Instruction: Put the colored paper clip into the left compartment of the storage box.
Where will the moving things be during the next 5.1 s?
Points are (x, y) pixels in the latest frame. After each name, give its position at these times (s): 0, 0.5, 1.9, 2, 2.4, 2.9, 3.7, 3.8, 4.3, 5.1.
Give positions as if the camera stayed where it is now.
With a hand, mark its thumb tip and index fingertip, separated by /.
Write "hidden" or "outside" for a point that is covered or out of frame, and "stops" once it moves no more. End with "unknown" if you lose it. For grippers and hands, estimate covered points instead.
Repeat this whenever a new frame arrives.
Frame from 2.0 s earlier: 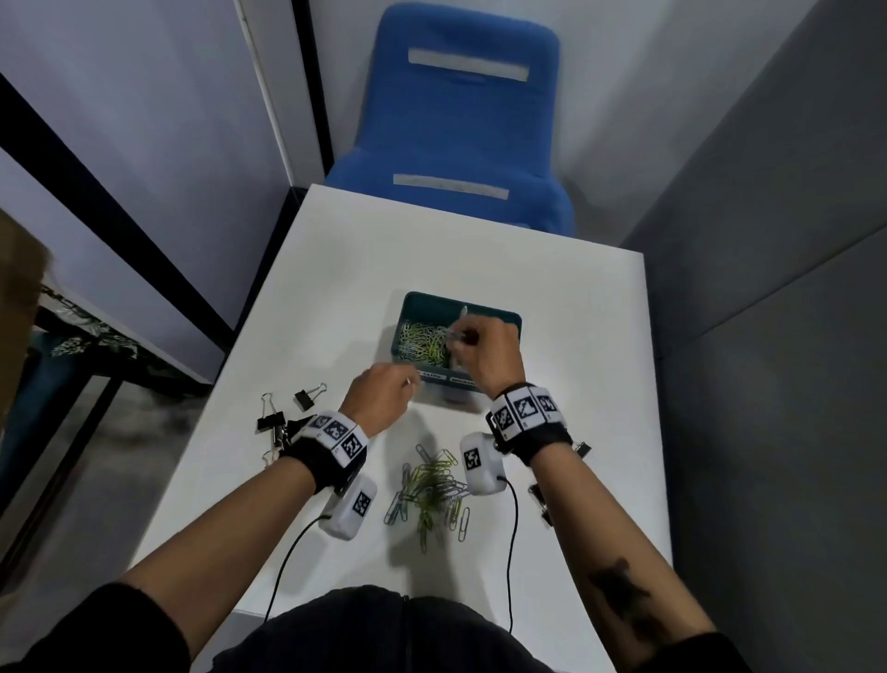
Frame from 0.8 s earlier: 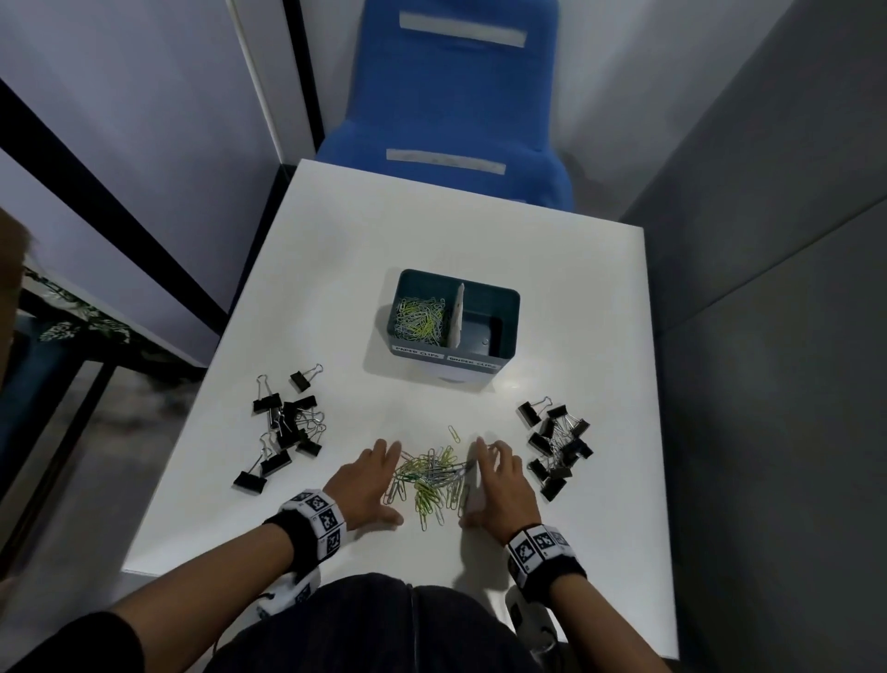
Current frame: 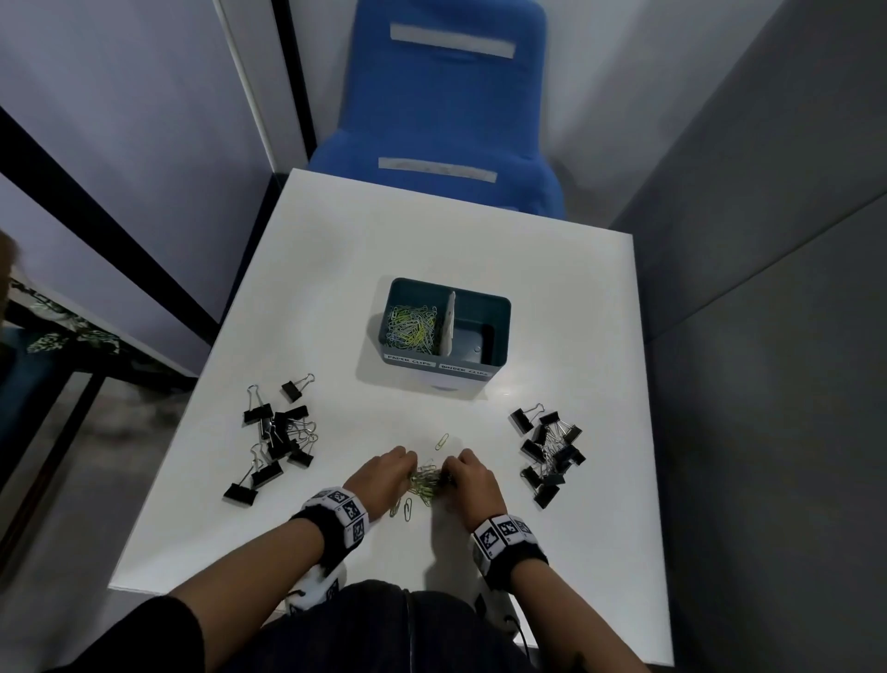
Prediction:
left hand: (401, 481)/(406, 474) (421, 404)/(419, 408) (393, 499)/(393, 451) (391, 505)/(391, 454) (385, 509)/(387, 443) (408, 503)/(399, 439) (411, 469)/(410, 463) (405, 468)/(405, 466) (419, 345)/(424, 345) (371, 491)/(370, 456)
right hand: (452, 488)/(448, 478) (455, 487)/(458, 482) (432, 452)/(440, 409) (424, 470)/(425, 428) (453, 520)/(457, 463) (434, 514)/(455, 442) (448, 481)/(444, 474) (454, 485)/(447, 478) (450, 476)/(448, 473) (446, 399)/(449, 373)

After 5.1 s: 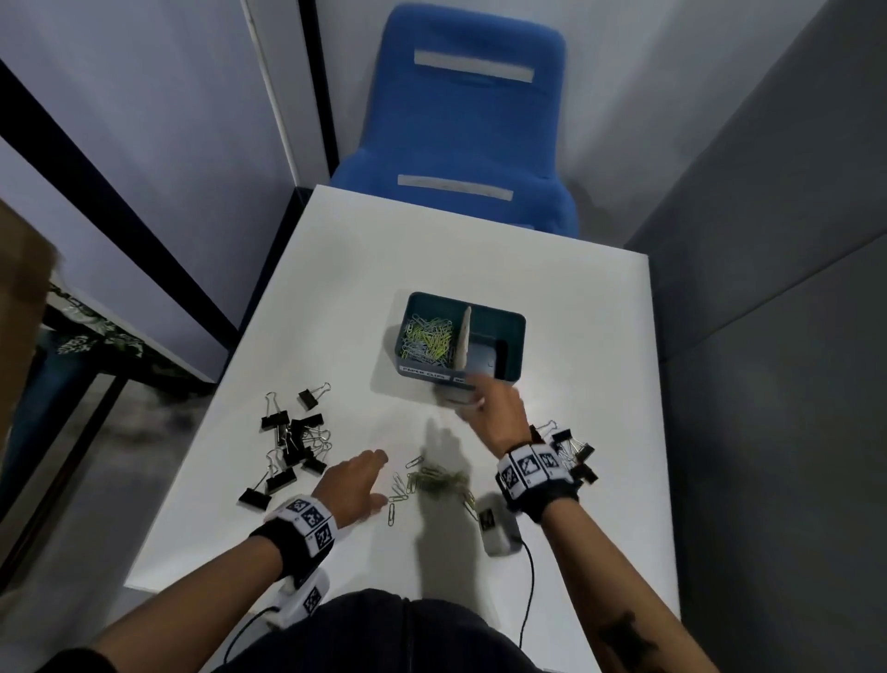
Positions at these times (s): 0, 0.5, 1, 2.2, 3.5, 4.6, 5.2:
bunch of colored paper clips: (434, 483) (433, 482) (431, 481) (434, 493) (440, 496) hidden (421, 469)
left hand: (383, 501)/(382, 467) (410, 507)/(408, 496) (416, 507)/(421, 451) (436, 426)/(438, 421) (414, 509)/(429, 481) (416, 522)/(429, 500) (418, 467)/(420, 469)
right hand: (460, 412)/(464, 386) (453, 502)/(449, 496) (450, 502)/(449, 478) (460, 510)/(458, 501) (460, 505)/(452, 500) (445, 509)/(442, 494) (475, 499)/(465, 494)

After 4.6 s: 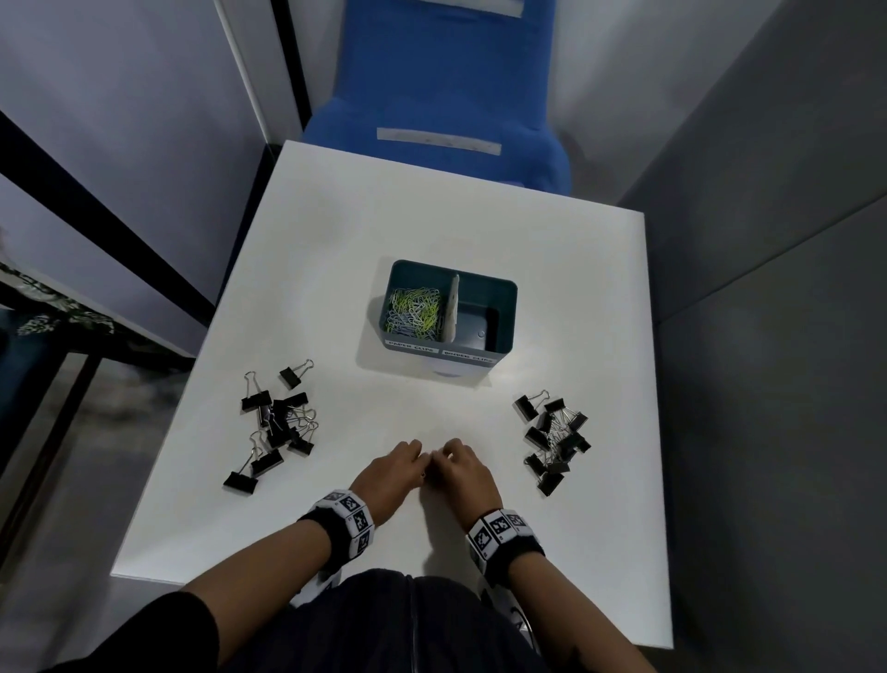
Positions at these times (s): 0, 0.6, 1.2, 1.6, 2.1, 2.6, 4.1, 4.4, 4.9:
bunch of colored paper clips: hidden (411, 446) (420, 306) hidden hidden hidden hidden hidden hidden
left hand: (409, 497)/(421, 476) (408, 444)/(410, 446) (418, 304)/(421, 283) (387, 440)/(392, 421) (405, 500)/(423, 457) (417, 454)/(426, 429) (423, 382)/(424, 387) (420, 307)/(418, 305) (394, 471)/(411, 453)
right hand: (437, 484)/(434, 469) (468, 473)/(457, 468) (465, 436)/(459, 433) (430, 313)/(435, 300) (476, 445)/(477, 428) (466, 474)/(459, 438) (453, 504)/(456, 485) (459, 455)/(457, 452) (445, 323)/(444, 317)

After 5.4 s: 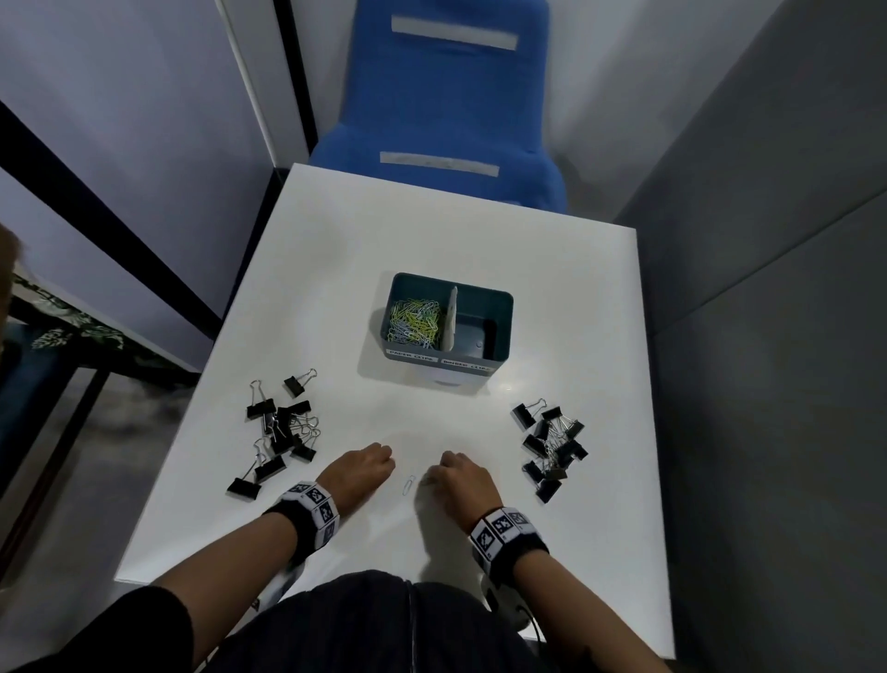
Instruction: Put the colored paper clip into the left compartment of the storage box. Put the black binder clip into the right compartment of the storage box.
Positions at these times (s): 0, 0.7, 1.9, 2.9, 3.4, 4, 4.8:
bunch of black binder clips: (280, 433) (280, 433) (280, 433) (280, 433) (292, 421) (371, 453) (399, 451)
bunch of black binder clips: (552, 447) (552, 447) (552, 447) (543, 439) (510, 419) (443, 449) (431, 449)
left hand: (343, 508)/(366, 491) (378, 511)/(393, 499) (393, 467)/(393, 471) (408, 326)/(403, 320) (338, 431)/(320, 373) (333, 448)/(316, 399) (394, 495)/(399, 417)
right hand: (447, 486)/(430, 478) (445, 482)/(443, 480) (441, 352)/(438, 352) (542, 439)/(565, 421) (485, 435)/(511, 398) (474, 451)/(499, 410) (427, 480)/(441, 422)

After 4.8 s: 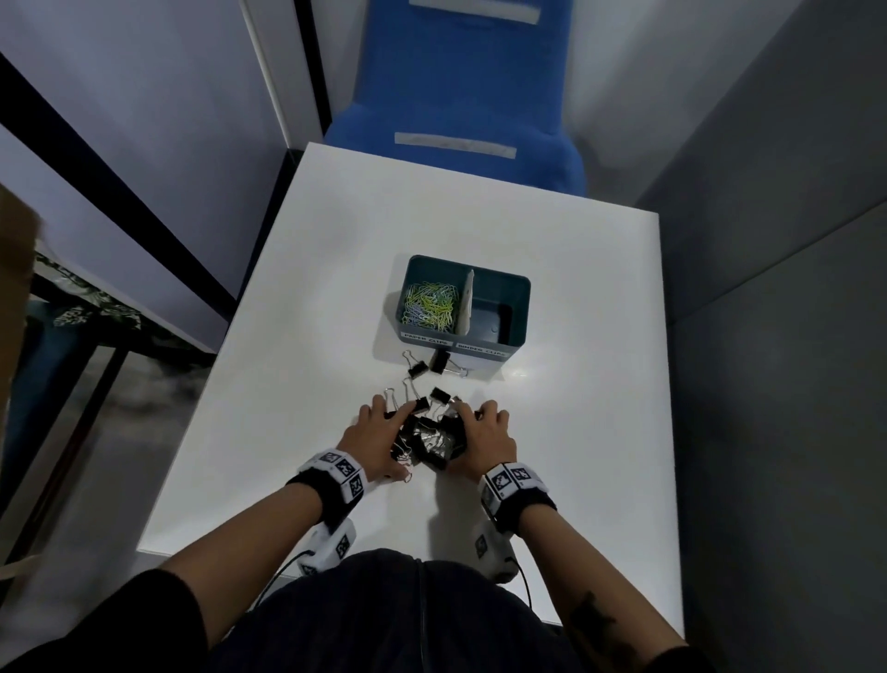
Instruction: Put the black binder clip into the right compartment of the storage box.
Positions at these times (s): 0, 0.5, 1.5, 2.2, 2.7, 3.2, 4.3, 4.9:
bunch of black binder clips: (413, 434) (426, 435) (430, 445) (441, 447) (441, 447) (441, 447) (451, 428) (473, 430)
bunch of black binder clips: (445, 433) (460, 431) (460, 438) (466, 439) (466, 439) (466, 439) (468, 431) hidden
black binder clip: hidden hidden hidden (437, 408) (498, 314) hidden hidden hidden
black binder clip: hidden hidden hidden (489, 425) (499, 431) (508, 320) hidden hidden
black binder clip: hidden hidden hidden hidden hidden hidden (483, 437) (507, 319)
black binder clip: hidden hidden hidden hidden hidden hidden (426, 425) (458, 390)
left hand: (407, 477)/(413, 401) (433, 425)/(429, 380) (427, 447)/(440, 361) (433, 420)/(432, 403) (501, 328)/(508, 307) (423, 436)/(402, 379) (428, 439)/(430, 420) (464, 399)/(466, 390)
right hand: (440, 464)/(455, 407) (458, 458)/(474, 411) (477, 454)/(464, 380) (488, 436)/(486, 425) (506, 431)/(495, 426) (511, 310)/(513, 296) (476, 446)/(477, 422) (510, 312)/(518, 299)

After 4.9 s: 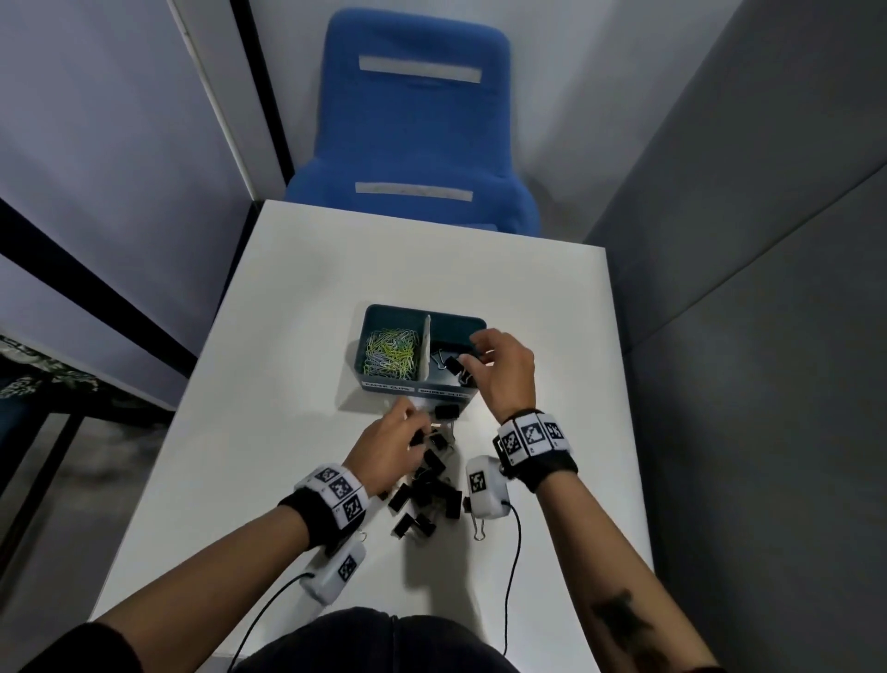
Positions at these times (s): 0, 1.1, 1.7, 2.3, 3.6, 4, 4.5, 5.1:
black binder clip: hidden (466, 498) (493, 447) hidden hidden hidden hidden hidden
black binder clip: (446, 412) (451, 429) (433, 448) (444, 373) hidden hidden hidden hidden
black binder clip: hidden hidden hidden hidden (391, 454) (445, 382) hidden hidden
black binder clip: hidden hidden hidden hidden (446, 489) (455, 480) (474, 357) hidden
left hand: (426, 446)/(427, 437) (442, 471)/(456, 428) (410, 485)/(431, 471) (442, 383)/(455, 358) (383, 480)/(385, 475) (443, 392)/(444, 382) (394, 442)/(385, 403) (390, 484)/(388, 454)
right hand: (464, 357)/(471, 343) (467, 515)/(469, 504) (480, 453)/(488, 441) (459, 424)/(459, 413) (437, 501)/(448, 482) (451, 497)/(453, 481) (474, 370)/(480, 350) (449, 534)/(449, 501)

